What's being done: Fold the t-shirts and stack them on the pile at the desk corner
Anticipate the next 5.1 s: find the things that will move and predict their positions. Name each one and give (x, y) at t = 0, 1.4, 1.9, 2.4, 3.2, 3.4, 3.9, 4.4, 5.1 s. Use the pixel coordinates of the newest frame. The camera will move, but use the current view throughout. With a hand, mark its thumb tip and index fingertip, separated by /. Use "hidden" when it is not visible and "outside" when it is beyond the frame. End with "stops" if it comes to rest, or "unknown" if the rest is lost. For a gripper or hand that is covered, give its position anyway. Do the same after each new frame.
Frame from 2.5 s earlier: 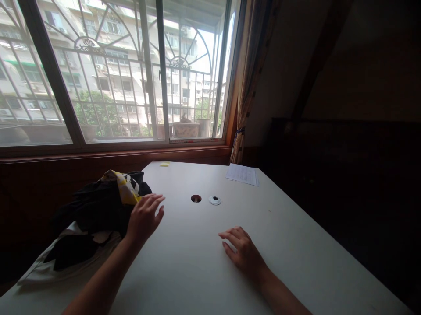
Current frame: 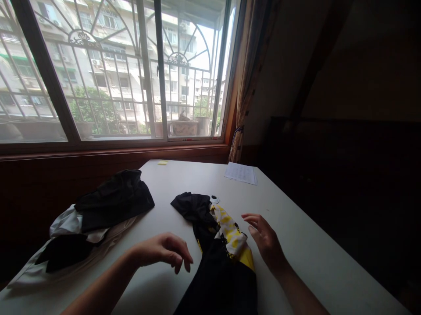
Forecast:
black t-shirt with white LIFE lettering: (217, 258) (225, 245) (223, 247) (218, 245) (216, 236) (218, 237) (217, 239) (205, 230) (210, 222)
left hand: (183, 263)/(191, 264) (167, 216)/(173, 216) (171, 222)/(175, 225) (147, 202)/(148, 199) (182, 240)/(186, 240) (173, 226)/(178, 227) (164, 218)/(169, 213) (166, 222)/(177, 223) (166, 237)/(170, 242)
right hand: (250, 227)/(245, 223) (249, 225)/(248, 221) (227, 237)/(224, 239) (261, 216)/(263, 218) (255, 234)/(250, 233) (267, 222)/(263, 220) (229, 264)/(229, 256) (251, 236)/(243, 232) (262, 223)/(262, 227)

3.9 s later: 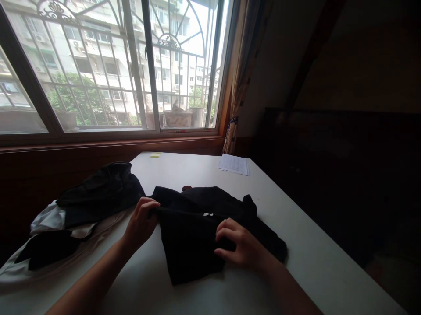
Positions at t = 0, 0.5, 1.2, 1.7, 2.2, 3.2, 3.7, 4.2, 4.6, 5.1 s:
black t-shirt with white LIFE lettering: (207, 229) (196, 221) (200, 214) (205, 239) (201, 241) (192, 240) (210, 246) (206, 251) (194, 251) (195, 248)
left hand: (155, 210)/(159, 205) (157, 214)/(168, 215) (156, 229)/(161, 234) (144, 204)/(148, 201) (159, 205)/(159, 201) (154, 205)/(151, 193) (170, 220)/(175, 219) (173, 224)/(177, 219) (159, 217)/(163, 209) (152, 212)/(154, 204)
right hand: (219, 252)/(219, 244) (241, 225)/(234, 221) (252, 212)/(252, 215) (228, 234)/(223, 232) (220, 248)/(214, 242) (223, 211)/(220, 207) (254, 240)/(250, 236) (262, 281)/(254, 266) (245, 258)/(238, 247) (251, 223)/(251, 223)

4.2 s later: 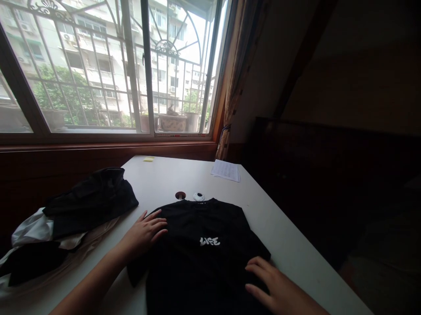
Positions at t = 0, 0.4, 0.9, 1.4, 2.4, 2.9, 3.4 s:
black t-shirt with white LIFE lettering: (197, 258) (186, 259) (187, 256) (190, 252) (194, 243) (201, 235) (205, 240)
left hand: (166, 232)/(170, 227) (152, 224)/(156, 216) (144, 219)/(147, 211) (134, 211)/(137, 203) (137, 192)/(139, 184) (137, 239)/(138, 239) (163, 245)/(165, 244)
right hand: (248, 286)/(242, 272) (234, 265)/(227, 254) (240, 230)/(240, 230) (265, 236)/(264, 230) (252, 201)/(254, 204) (254, 258)/(264, 271) (247, 276)/(240, 276)

